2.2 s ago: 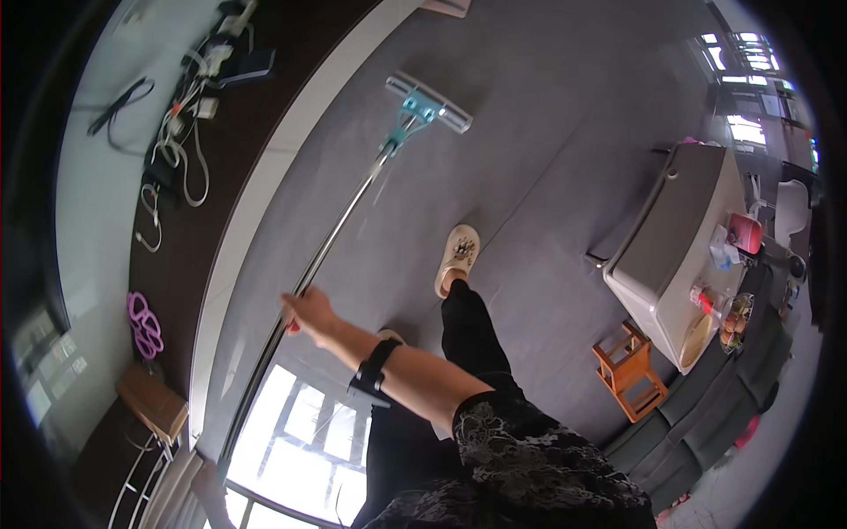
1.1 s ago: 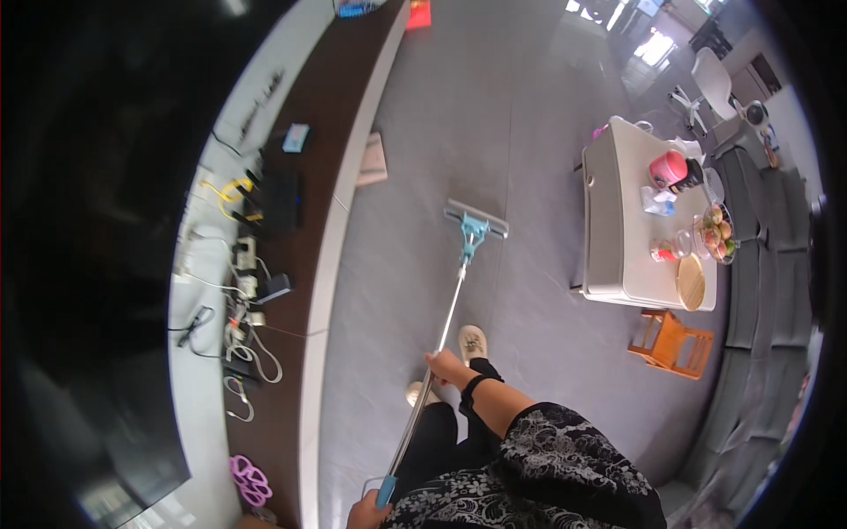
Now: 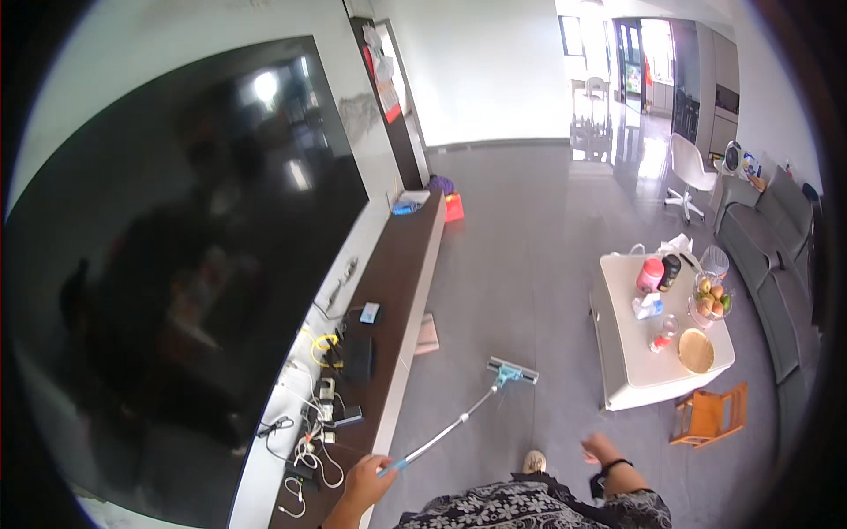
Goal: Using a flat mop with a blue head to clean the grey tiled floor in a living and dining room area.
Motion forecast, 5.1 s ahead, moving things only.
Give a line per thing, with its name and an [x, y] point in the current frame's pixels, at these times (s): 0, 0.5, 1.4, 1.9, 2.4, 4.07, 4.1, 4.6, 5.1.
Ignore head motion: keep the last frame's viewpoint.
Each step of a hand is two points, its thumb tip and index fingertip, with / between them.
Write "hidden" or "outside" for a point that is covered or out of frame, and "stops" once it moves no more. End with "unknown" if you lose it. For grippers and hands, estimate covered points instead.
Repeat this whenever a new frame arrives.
flat mop with blue head and metal pole: [464, 417] [474, 418] [525, 357] [565, 334] [579, 361] [550, 187] [550, 186] [543, 175] [547, 205]
left hand: [396, 467]/[389, 459] [412, 498]/[415, 486] [502, 442]/[502, 445] [549, 413]/[547, 415] [434, 398]/[433, 403] [455, 241]/[455, 244] [454, 239]/[454, 241] [506, 194]/[506, 195] [542, 230]/[548, 229]
right hand: [587, 443]/[586, 451] [443, 438]/[444, 446] [511, 389]/[513, 398] [563, 391]/[564, 397] [605, 439]/[604, 453] [566, 214]/[556, 216] [566, 213]/[556, 215] [547, 193]/[539, 197] [542, 216]/[542, 218]

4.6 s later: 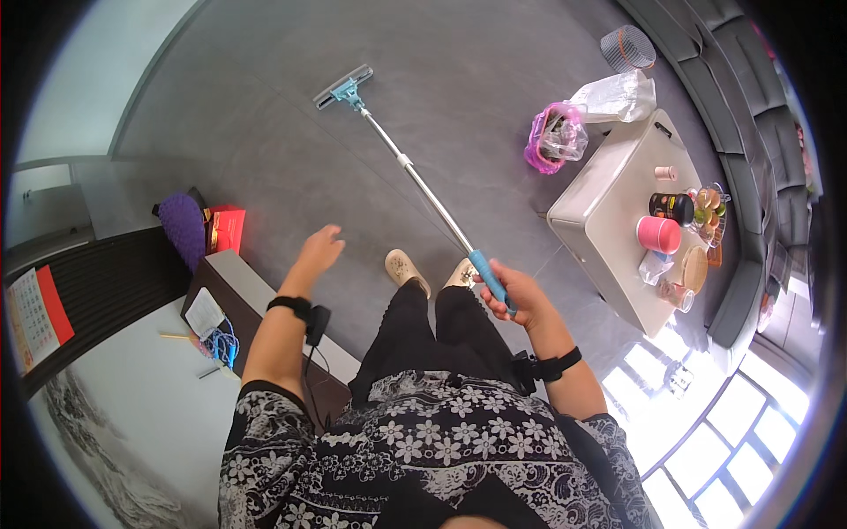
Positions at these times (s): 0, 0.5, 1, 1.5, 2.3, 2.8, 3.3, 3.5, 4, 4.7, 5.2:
flat mop with blue head and metal pole: [404, 161] [459, 218] [486, 255] [402, 130] [387, 55] outside [444, 26] outside outside outside outside
left hand: [341, 240]/[336, 228] [486, 275]/[490, 259] [509, 310]/[510, 302] [442, 197]/[445, 180] [426, 108]/[438, 93] [404, 26]/[409, 15] [474, 52]/[474, 53] [427, 17]/[428, 17] outside outside outside
right hand: [494, 260]/[480, 278] [537, 347]/[542, 354] [560, 389]/[561, 368] [482, 253]/[484, 236] [481, 123]/[482, 115] [466, 5]/[459, 7] [562, 40]/[564, 48] outside/[487, 0] outside outside unknown

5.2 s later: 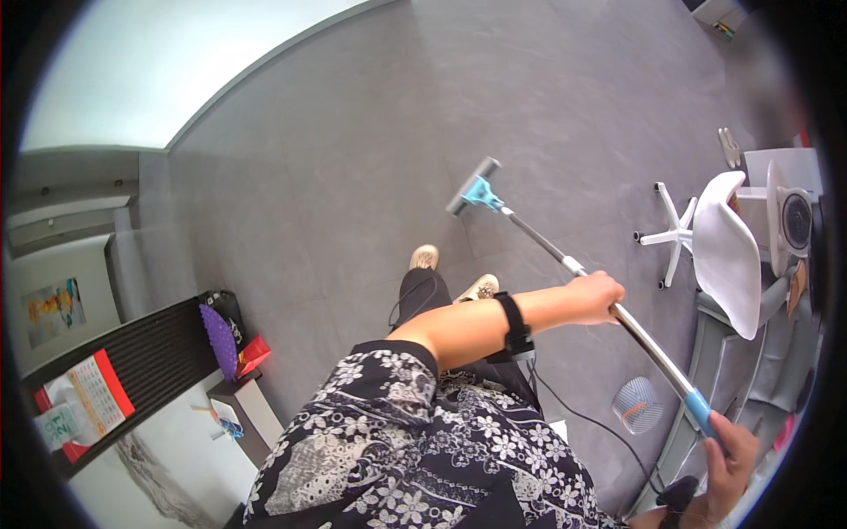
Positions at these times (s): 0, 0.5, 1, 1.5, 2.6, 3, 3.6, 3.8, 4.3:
flat mop with blue head and metal pole: [572, 264] [452, 213] [577, 307] [555, 375] [578, 301] [525, 381] [652, 225] [604, 270] [647, 224]
left hand: [609, 322]/[607, 307] [473, 264]/[472, 257] [560, 367]/[564, 345] [528, 405]/[531, 394] [549, 329]/[548, 327] [497, 420]/[500, 423] [619, 255]/[626, 256] [578, 318]/[579, 315] [630, 269]/[635, 271]
right hand: [709, 451]/[719, 422] [568, 345]/[572, 326] [625, 499]/[641, 484] [557, 523]/[567, 517] [537, 428]/[538, 422] [454, 501]/[448, 503] [605, 331]/[605, 325] [551, 407]/[554, 396] [631, 351]/[628, 347]

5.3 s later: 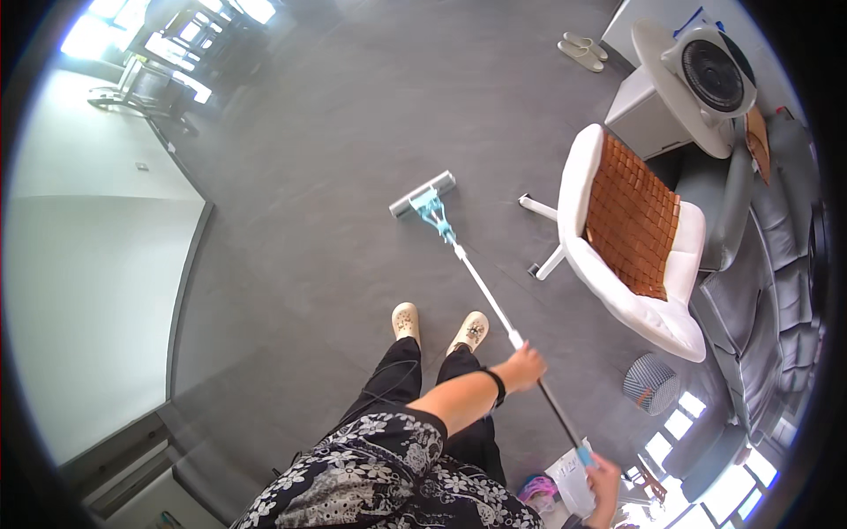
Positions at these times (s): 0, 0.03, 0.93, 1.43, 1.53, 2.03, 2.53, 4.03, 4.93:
flat mop with blue head and metal pole: [515, 339] [511, 326] [478, 349] [315, 259] [310, 270] [471, 354] [337, 357] [596, 137] [471, 285]
left hand: [527, 380]/[533, 373] [525, 367]/[531, 360] [504, 387]/[504, 375] [345, 288]/[349, 275] [338, 298]/[340, 284] [520, 383]/[516, 374] [404, 357]/[396, 351] [615, 211]/[614, 203] [459, 309]/[459, 313]
right hand: [584, 471]/[588, 455] [585, 460]/[589, 444] [577, 463]/[579, 446] [400, 346]/[402, 343] [387, 358]/[390, 353] [619, 433]/[621, 424] [453, 348]/[487, 352] [726, 278]/[743, 296] [416, 459]/[415, 476]

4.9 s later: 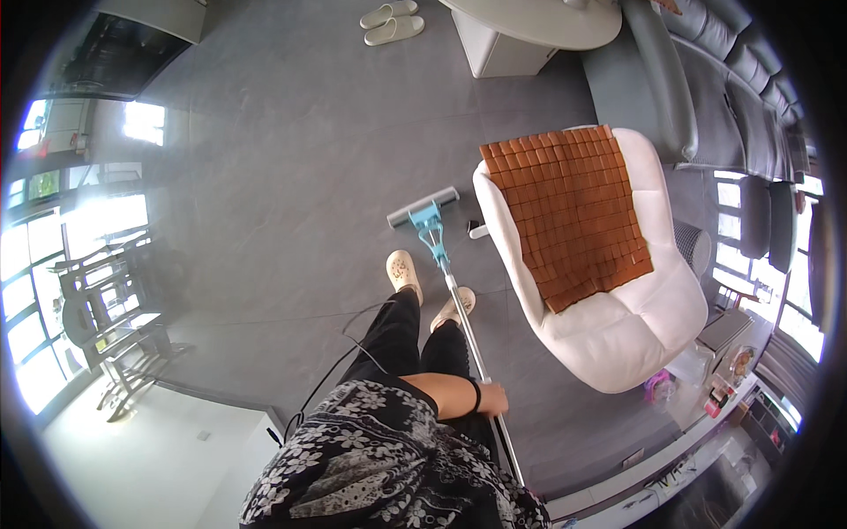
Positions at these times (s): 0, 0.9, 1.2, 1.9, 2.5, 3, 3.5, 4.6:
flat mop with blue head and metal pole: [486, 381] [295, 195] [283, 247] [330, 173] [502, 102] [434, 145] [508, 108] [336, 176]
left hand: [490, 406]/[492, 405] [305, 314]/[323, 304] [271, 407]/[269, 394] [168, 339]/[169, 301] [367, 157]/[377, 139] [278, 217]/[278, 205] [390, 184]/[387, 169] [202, 328]/[197, 302]
right hand: [523, 508]/[530, 512] [378, 296]/[395, 316] [317, 258]/[329, 269] [328, 181]/[326, 189] [503, 116]/[498, 120] [407, 166]/[410, 171] [490, 130]/[491, 137] [326, 191]/[328, 198]

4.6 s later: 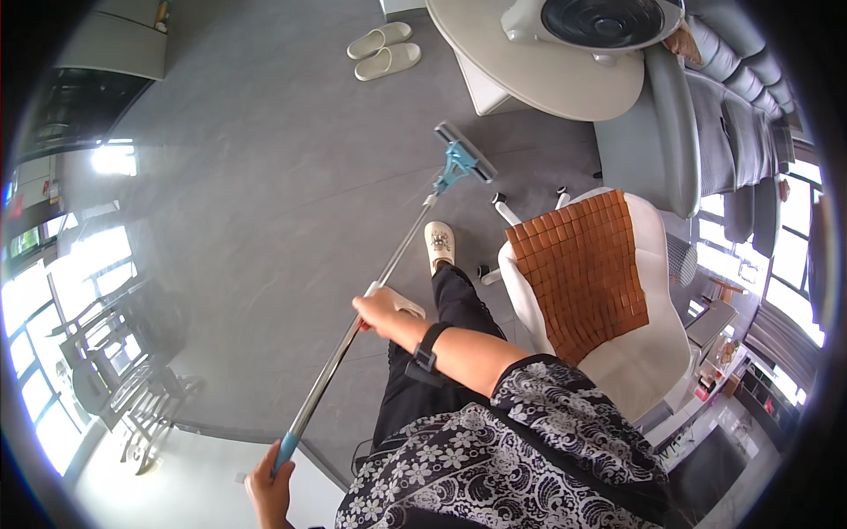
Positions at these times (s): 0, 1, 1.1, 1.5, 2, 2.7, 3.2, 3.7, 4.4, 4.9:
flat mop with blue head and metal pole: [373, 291] [378, 315] [373, 328] [372, 315] [375, 351] [308, 219] [361, 345] [348, 304] [329, 411] [375, 295]
left hand: [294, 463]/[278, 442] [374, 486]/[354, 470] [371, 494]/[352, 479] [380, 481]/[360, 465] [393, 494]/[382, 487] [354, 369]/[358, 378] [404, 482]/[399, 484] [381, 457]/[372, 454] outside [357, 455]/[343, 462]
right hand: [359, 297]/[363, 305] [370, 329]/[379, 334] [366, 342]/[375, 348] [364, 325]/[374, 330] [374, 362]/[385, 365] [315, 242]/[326, 230] [357, 381]/[378, 385] [352, 316]/[355, 315] [325, 418]/[332, 422] [379, 288]/[382, 292]

